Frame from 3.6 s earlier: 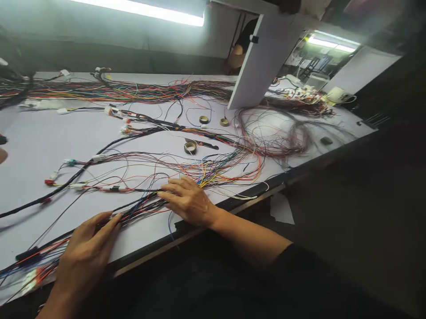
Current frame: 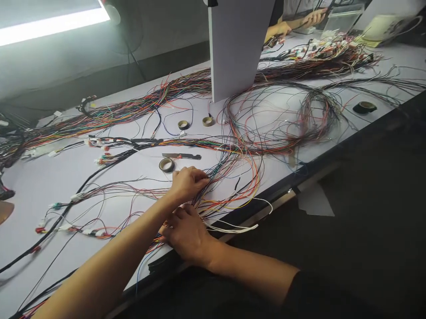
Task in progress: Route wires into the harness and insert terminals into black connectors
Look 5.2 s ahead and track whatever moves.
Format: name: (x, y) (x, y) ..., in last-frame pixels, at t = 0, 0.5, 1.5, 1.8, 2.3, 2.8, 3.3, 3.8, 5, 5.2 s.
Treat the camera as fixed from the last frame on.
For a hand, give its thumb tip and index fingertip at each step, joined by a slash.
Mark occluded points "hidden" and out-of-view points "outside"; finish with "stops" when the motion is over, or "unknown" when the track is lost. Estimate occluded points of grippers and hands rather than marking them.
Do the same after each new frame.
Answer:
multicolored wire harness bundle: (163, 232) (160, 231) (161, 231) (157, 232) (157, 232) (157, 232) (157, 232) (164, 233) (137, 256) (137, 256)
left hand: (209, 179)/(207, 179) (196, 175)/(192, 177) (191, 181)/(189, 179) (178, 182)/(177, 179) (181, 191)/(183, 187) (153, 189)/(152, 186) (141, 206)/(141, 201) (176, 224)/(181, 218) (147, 224)/(148, 204) (147, 233)/(145, 217)
right hand: (161, 237)/(164, 231) (161, 236)/(164, 230) (212, 179)/(217, 177) (227, 166)/(232, 168) (235, 157)/(233, 150) (238, 155)/(238, 152) (177, 206)/(182, 201) (185, 199)/(189, 201) (173, 203)/(180, 205) (174, 203)/(179, 205)

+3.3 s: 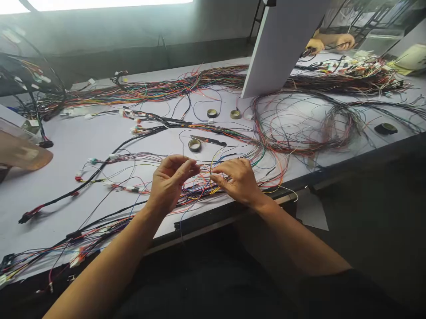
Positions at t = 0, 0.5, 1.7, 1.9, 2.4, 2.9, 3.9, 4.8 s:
multicolored wire harness bundle: (185, 195) (192, 197) (180, 205) (180, 205) (185, 203) (181, 204) (175, 208) (178, 213)
left hand: (193, 164)/(189, 161) (204, 192)/(207, 189) (187, 183)/(187, 169) (183, 192)/(182, 179) (188, 199)/(189, 198) (182, 201)/(187, 193) (181, 219)/(180, 212) (174, 217)/(182, 210)
right hand: (211, 175)/(213, 174) (219, 171)/(218, 175) (211, 170)/(212, 176) (213, 170)/(213, 175) (220, 178)/(218, 182) (222, 183)/(220, 186) (218, 188)/(218, 190) (191, 219)/(186, 215)

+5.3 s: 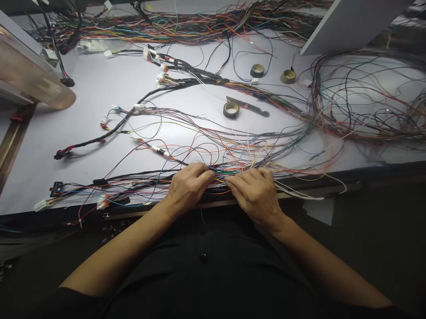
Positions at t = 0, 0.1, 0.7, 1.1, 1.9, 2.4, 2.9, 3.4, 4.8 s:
multicolored wire harness bundle: (218, 180) (222, 176) (226, 170) (226, 173) (213, 171) (206, 173) (205, 177) (199, 175) (195, 169)
left hand: (212, 178)/(213, 178) (215, 179)/(217, 177) (221, 173)/(220, 175) (222, 172)/(217, 175) (201, 176)/(196, 185) (214, 184)/(220, 185) (190, 200)/(214, 183) (192, 158)/(194, 146) (191, 128)/(191, 116)
right hand: (228, 182)/(227, 181) (226, 179)/(226, 180) (227, 176)/(230, 181) (230, 180)/(229, 179) (235, 174)/(229, 174) (199, 218)/(204, 225) (192, 208)/(194, 213) (225, 174)/(223, 162) (288, 144)/(285, 138)

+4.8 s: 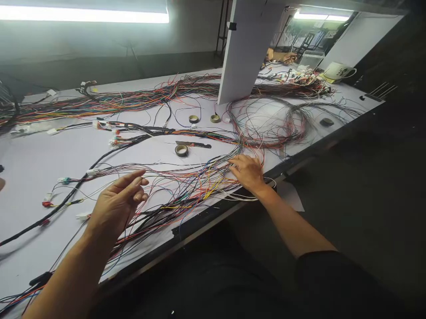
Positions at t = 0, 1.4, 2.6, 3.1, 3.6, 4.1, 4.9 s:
multicolored wire harness bundle: (163, 214) (173, 213) (186, 207) stops
left hand: (145, 182)/(144, 172) (164, 208)/(169, 198) (180, 213)/(187, 206) (179, 214)/(186, 209) (178, 212)/(183, 206) (178, 211)/(183, 205) (189, 206)/(188, 205)
right hand: (231, 166)/(228, 162) (195, 202)/(186, 191) (216, 210)/(210, 207) (239, 184)/(234, 178) (237, 185)/(236, 186) (240, 183)/(239, 183) (233, 188)/(228, 187)

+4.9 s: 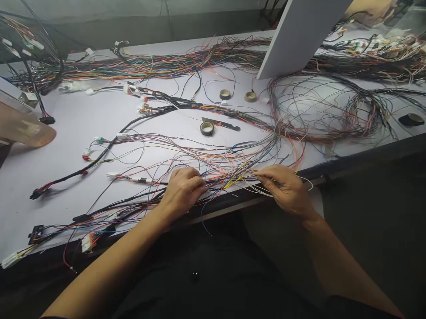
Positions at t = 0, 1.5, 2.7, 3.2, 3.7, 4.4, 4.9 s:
multicolored wire harness bundle: (203, 186) (203, 188) (194, 185) (195, 182) (188, 188) stops
thin gray wire with terminal: hidden hidden (177, 166) (185, 101) outside (66, 222) (62, 222)
left hand: (207, 186)/(205, 185) (206, 185)/(203, 189) (175, 177)/(185, 181) (167, 177)/(180, 187) outside outside/(5, 288) outside/(29, 264)
right hand: (260, 178)/(255, 176) (255, 175)/(252, 173) (172, 162)/(168, 160) unknown

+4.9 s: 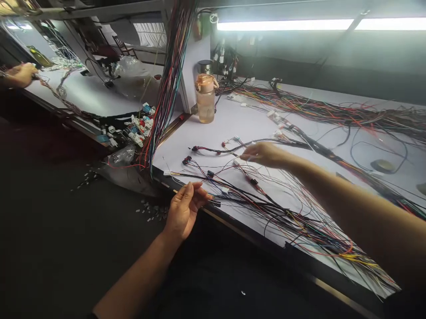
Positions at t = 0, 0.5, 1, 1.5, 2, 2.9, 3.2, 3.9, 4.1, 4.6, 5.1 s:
thin gray wire with terminal: (216, 173) (218, 157) (209, 179) (215, 180) (220, 170) (224, 154) (219, 156) (212, 153) (211, 153) (208, 153) (209, 163)
left hand: (193, 185)/(201, 184) (182, 175)/(190, 176) (181, 174)/(185, 173) (182, 178)/(186, 176) (190, 180)/(194, 179) (197, 151)/(194, 135) (199, 152)/(199, 136) (200, 151)/(203, 134) (200, 151)/(204, 140) (197, 152)/(200, 142) (186, 156)/(186, 155)
right hand: (242, 161)/(242, 160) (245, 130)/(248, 141) (239, 186)/(240, 184) (255, 193)/(251, 193) (254, 176)/(247, 177) (225, 152)/(227, 167) (222, 154)/(225, 168) (214, 151)/(217, 164) (213, 150)/(215, 164) (212, 153)/(213, 163) (215, 162)/(216, 174)

